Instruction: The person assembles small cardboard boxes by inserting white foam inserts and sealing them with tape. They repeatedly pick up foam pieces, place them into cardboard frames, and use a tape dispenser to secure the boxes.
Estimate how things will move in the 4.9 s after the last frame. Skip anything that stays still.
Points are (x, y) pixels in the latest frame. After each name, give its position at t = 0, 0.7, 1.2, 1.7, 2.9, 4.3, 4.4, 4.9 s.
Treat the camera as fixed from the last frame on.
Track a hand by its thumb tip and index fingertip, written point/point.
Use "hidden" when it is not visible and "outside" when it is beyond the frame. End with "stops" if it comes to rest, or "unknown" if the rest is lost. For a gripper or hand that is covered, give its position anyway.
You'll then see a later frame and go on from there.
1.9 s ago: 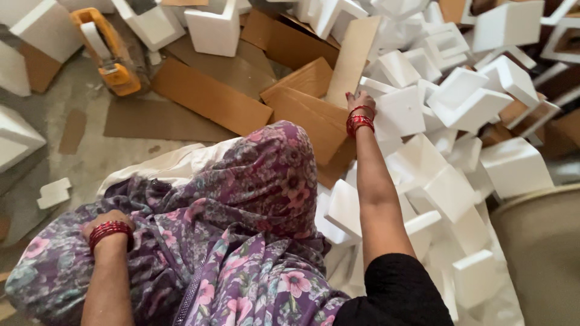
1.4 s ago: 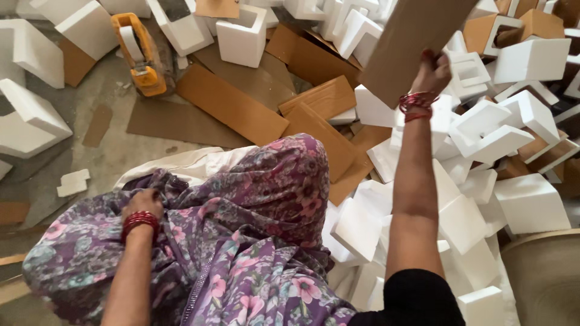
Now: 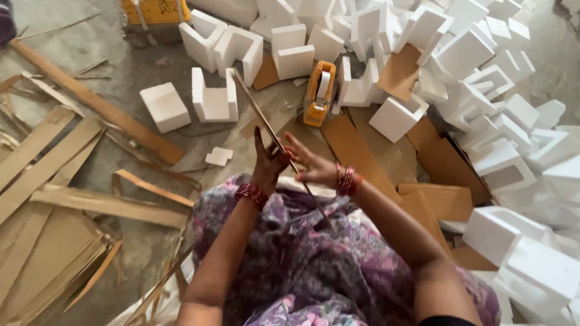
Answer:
long brown cardboard strip: (279, 145) (289, 150) (309, 160) (258, 129) (268, 135) (353, 181) (353, 179) (352, 187)
long brown cardboard strip: hidden (316, 138) (325, 153) (409, 77) (336, 95) hidden hidden hidden
long orange-brown cardboard strip: (358, 161) (358, 161) (358, 161) (358, 161) (358, 161) (443, 176) (391, 175) (349, 197)
left hand: (290, 158)/(259, 130) (288, 144)/(284, 127) (299, 166)/(304, 155) (250, 134)/(244, 127) (267, 154)/(264, 147) (344, 180)/(351, 176) (342, 180)/(351, 177) (338, 183)/(343, 183)
right hand: (295, 179)/(291, 135) (330, 148)/(322, 144) (331, 157)/(320, 151) (408, 110)/(412, 104) (350, 136)/(352, 124) (456, 180)/(458, 170) (412, 186)/(414, 175) (370, 196)/(363, 178)

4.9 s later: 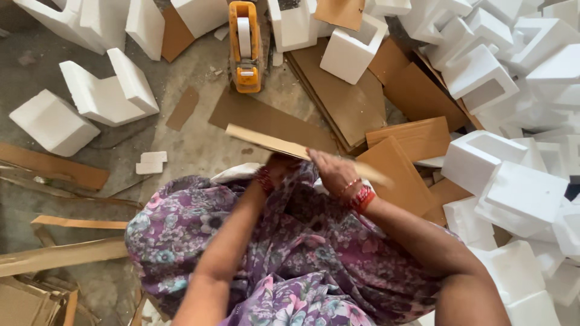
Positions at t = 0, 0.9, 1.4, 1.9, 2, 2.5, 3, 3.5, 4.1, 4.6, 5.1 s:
long brown cardboard strip: (304, 154) (274, 131) hidden hidden hidden hidden hidden hidden hidden hidden hidden
long orange-brown cardboard strip: (308, 156) (275, 129) (246, 126) (248, 127) (248, 127) (248, 127) hidden hidden hidden hidden hidden
dull brown cardboard strip: (343, 98) (343, 98) (343, 98) (342, 68) (352, 66) (463, 115) (251, 130) (242, 135) (238, 127) (238, 127) hidden
dull brown cardboard strip: hidden hidden hidden hidden hidden (363, 89) (363, 89) (363, 89) (364, 76) (455, 89) (241, 122)
white U-shaped foam insert: (352, 50) (352, 50) (352, 50) (384, 32) (398, 35) (423, 62) stops
left hand: (290, 149)/(297, 146) (264, 148)/(279, 111) (237, 134)/(246, 109) (244, 129)/(257, 106) (243, 128)/(258, 107) (247, 134)/(257, 115) (179, 122)/(168, 111) (196, 133)/(166, 120) (231, 147)/(243, 115) (229, 147)/(227, 120) (182, 116)/(172, 109)
right hand: (320, 164)/(309, 147) (301, 142)/(285, 122) (336, 96)/(357, 76) (350, 98)/(363, 95) (372, 95)/(383, 92) (499, 126)/(510, 99) (289, 120)/(282, 102) (290, 90)/(292, 84) (371, 85)/(377, 93) (475, 89)/(485, 80) (276, 100)/(274, 92)

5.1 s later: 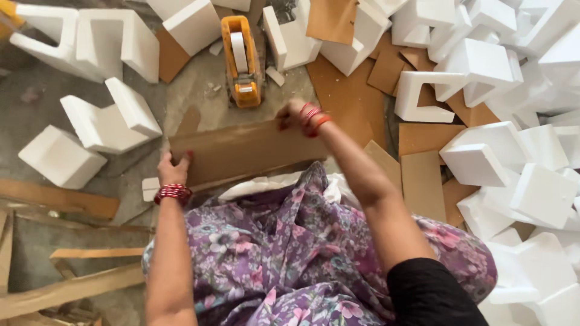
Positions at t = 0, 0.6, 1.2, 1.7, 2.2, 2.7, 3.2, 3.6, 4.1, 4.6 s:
few orange and tan cardboard strips: (344, 100) (344, 100) (339, 94) (339, 100) (362, 150) (495, 86) (367, 100) (313, 130) (249, 141) (237, 149)
short tan cardboard piece: hidden hidden hidden hidden (379, 206) (354, 167) stops
left hand: (187, 152)/(177, 146) (196, 159)/(179, 138) (200, 154)/(181, 139) (286, 133)/(284, 125) (340, 158)/(334, 153) (309, 164)/(307, 149) (313, 157)/(307, 140) (224, 143)/(247, 128) (193, 166)/(169, 152) (195, 189)/(182, 157)
right hand: (280, 127)/(277, 119) (342, 112)/(377, 102) (363, 110)/(381, 110) (365, 114)/(366, 112) (363, 144)/(362, 132) (455, 113)/(469, 97) (368, 135)/(374, 126) (350, 138)/(349, 133) (284, 152)/(276, 147) (285, 152)/(280, 146)

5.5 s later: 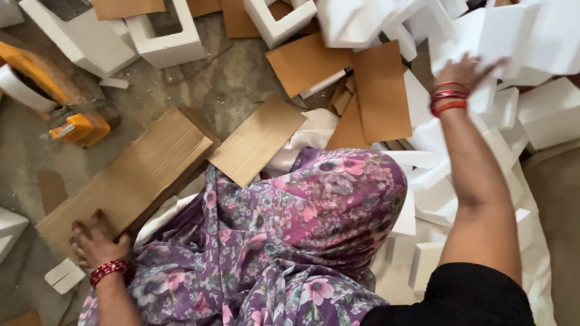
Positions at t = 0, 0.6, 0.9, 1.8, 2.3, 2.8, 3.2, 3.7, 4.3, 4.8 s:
bundle of long cardboard strips: (382, 91) (382, 91) (382, 91) (382, 91) (386, 101) (457, 89) (448, 48) outside (210, 201) (210, 226)
wide orange cardboard piece: hidden (461, 66) (515, 97) (443, 114) (443, 114) (507, 109) hidden hidden hidden hidden
left hand: (129, 236)/(95, 212) (125, 230)/(93, 205) (125, 229)/(92, 206) (124, 231)/(95, 210) (121, 235)/(93, 213) (123, 233)/(93, 214) (111, 229)/(91, 219) (136, 185)/(104, 162) (212, 197)/(169, 173) (173, 191)/(171, 166)
right hand: (447, 61)/(453, 61) (405, 119)/(415, 96) (454, 117)/(458, 103) (398, 120)/(414, 92) (405, 114)/(417, 96) (472, 96)/(477, 94) outside outside (243, 126)/(243, 104) (250, 132)/(239, 130)

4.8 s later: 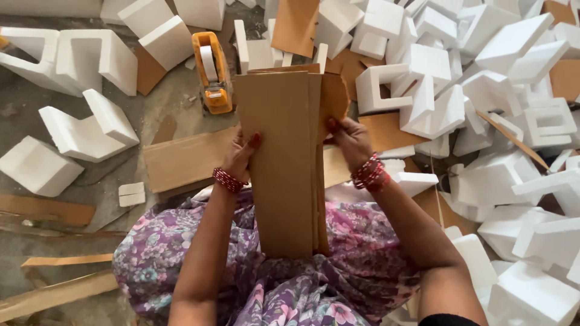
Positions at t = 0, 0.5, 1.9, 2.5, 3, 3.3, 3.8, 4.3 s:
bundle of long cardboard strips: (283, 163) (265, 171) (219, 198) (219, 198) (219, 198) (213, 188) (200, 185) (113, 201)
orange and tan cardboard strip: hidden hidden (270, 179) (270, 173) (314, 116) (255, 157) (240, 149) (197, 122)
orange and tan cardboard strip: hidden hidden hidden hidden hidden hidden (211, 182) (123, 199)
left hand: (255, 136)/(258, 122) (227, 135)/(260, 131) (240, 126)/(239, 103) (237, 118)/(234, 98) (175, 119)/(143, 108) (191, 165)/(154, 160) (184, 174)/(188, 177) (97, 215)/(103, 211)
right hand: (334, 118)/(325, 115) (287, 119)/(281, 126) (269, 97)/(267, 101) (346, 117)/(356, 100) (321, 124)/(325, 114) (269, 146)/(277, 135) (258, 149)/(254, 136) (216, 128)/(196, 120)

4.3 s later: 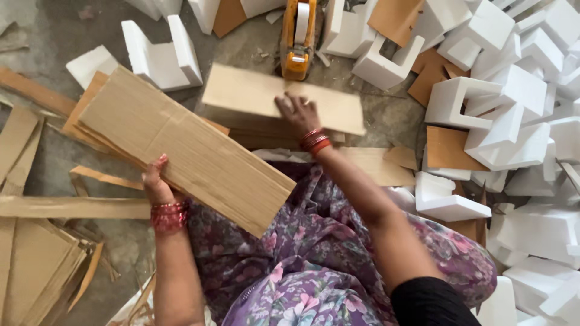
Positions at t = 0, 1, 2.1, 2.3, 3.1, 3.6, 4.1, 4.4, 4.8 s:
bundle of long cardboard strips: (181, 149) (261, 155) (235, 175) (216, 172) (229, 159) (231, 159) (266, 113) (265, 132) (303, 121)
orange and tan cardboard strip: (283, 100) (292, 107) hidden hidden hidden hidden hidden hidden hidden
orange and tan cardboard strip: (188, 149) (431, 89) (281, 100) (273, 109) hidden hidden hidden hidden hidden
tan cardboard strip: hidden (269, 150) (244, 167) (223, 166) (295, 134) (271, 123) stops
left hand: (161, 157)/(167, 155) (303, 149)/(300, 133) (205, 149)/(159, 143) (190, 161)/(139, 158) (217, 148)/(215, 144) (219, 151)/(215, 135) (206, 132)/(170, 105) (264, 142)/(237, 118) (289, 153)/(263, 122)
right hand: (291, 110)/(276, 96) (450, 91)/(455, 85) (293, 108)/(280, 92) (280, 124)/(267, 107) (327, 127)/(328, 124) (247, 196)/(246, 164) (311, 144)/(308, 108) (294, 155)/(300, 132) (314, 152)/(320, 136)

